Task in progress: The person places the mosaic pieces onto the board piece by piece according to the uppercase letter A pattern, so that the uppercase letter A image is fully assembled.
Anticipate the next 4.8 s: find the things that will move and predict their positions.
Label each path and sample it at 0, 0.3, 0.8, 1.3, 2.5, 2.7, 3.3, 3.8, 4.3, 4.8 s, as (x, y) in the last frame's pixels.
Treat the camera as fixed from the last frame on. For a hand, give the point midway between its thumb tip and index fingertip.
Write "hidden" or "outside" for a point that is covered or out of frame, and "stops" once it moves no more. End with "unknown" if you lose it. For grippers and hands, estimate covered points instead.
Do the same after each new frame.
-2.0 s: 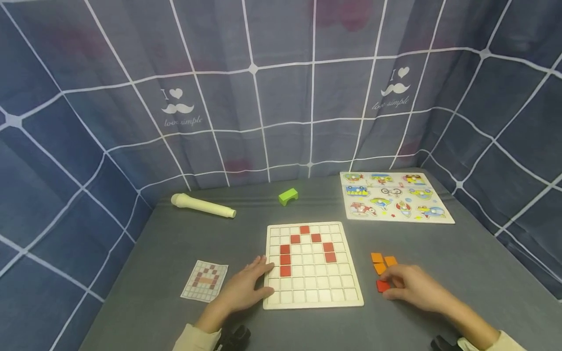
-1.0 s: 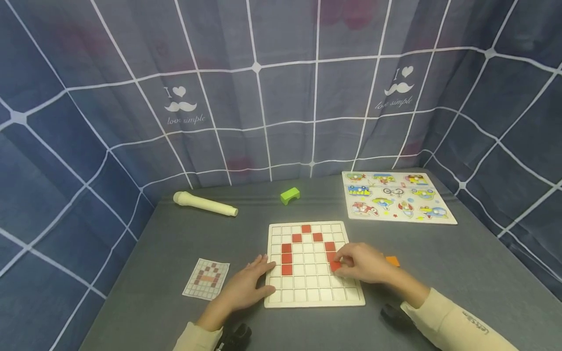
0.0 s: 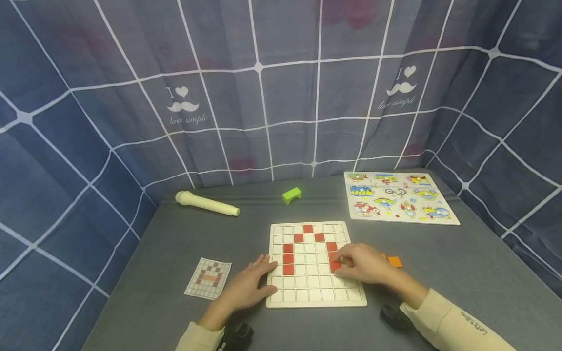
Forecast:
orange square mosaic tile: (395, 261) (395, 261) (395, 261) hidden (395, 263) (396, 262) (393, 252) (367, 248) (344, 248) (314, 256)
right hand: (335, 271) (335, 271) (336, 272) (365, 255) (398, 267) (398, 267) (395, 258) (369, 253) (346, 253) (316, 261)

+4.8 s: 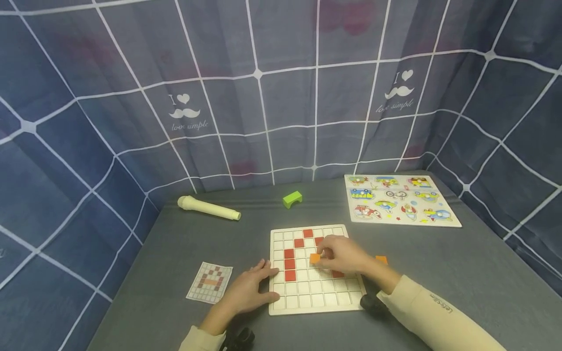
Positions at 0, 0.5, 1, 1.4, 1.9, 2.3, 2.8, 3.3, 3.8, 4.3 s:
orange square mosaic tile: (314, 258) (302, 262) stops
right hand: (316, 264) (303, 267) (302, 267) (301, 268) (312, 261) (361, 256) (379, 264) (391, 261) (392, 261) (386, 259)

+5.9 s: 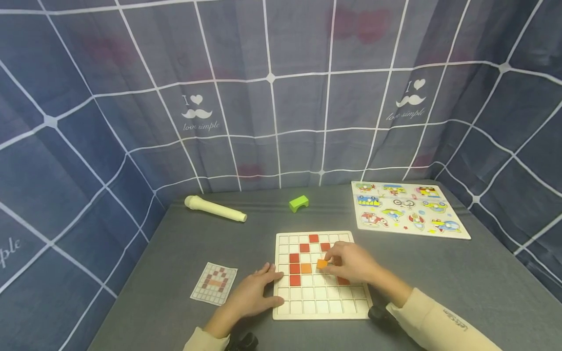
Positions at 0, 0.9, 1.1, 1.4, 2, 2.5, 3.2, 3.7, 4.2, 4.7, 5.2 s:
orange square mosaic tile: (392, 281) (392, 281) (392, 281) (392, 281) hidden hidden (393, 283) (385, 274) (367, 268) (366, 268) (350, 265)
right hand: (324, 271) (321, 273) (320, 272) (320, 272) (342, 267) (378, 277) (394, 291) (388, 280) (370, 274) (368, 275) (352, 270)

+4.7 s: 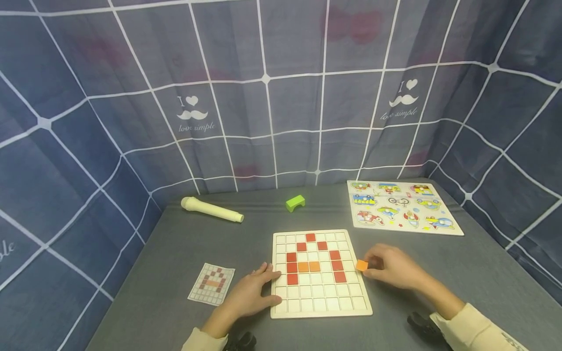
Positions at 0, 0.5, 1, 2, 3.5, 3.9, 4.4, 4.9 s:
orange square mosaic tile: (362, 265) (346, 262) (336, 263) (326, 265) stops
right hand: (364, 272) (349, 268) (338, 268) (328, 268) stops

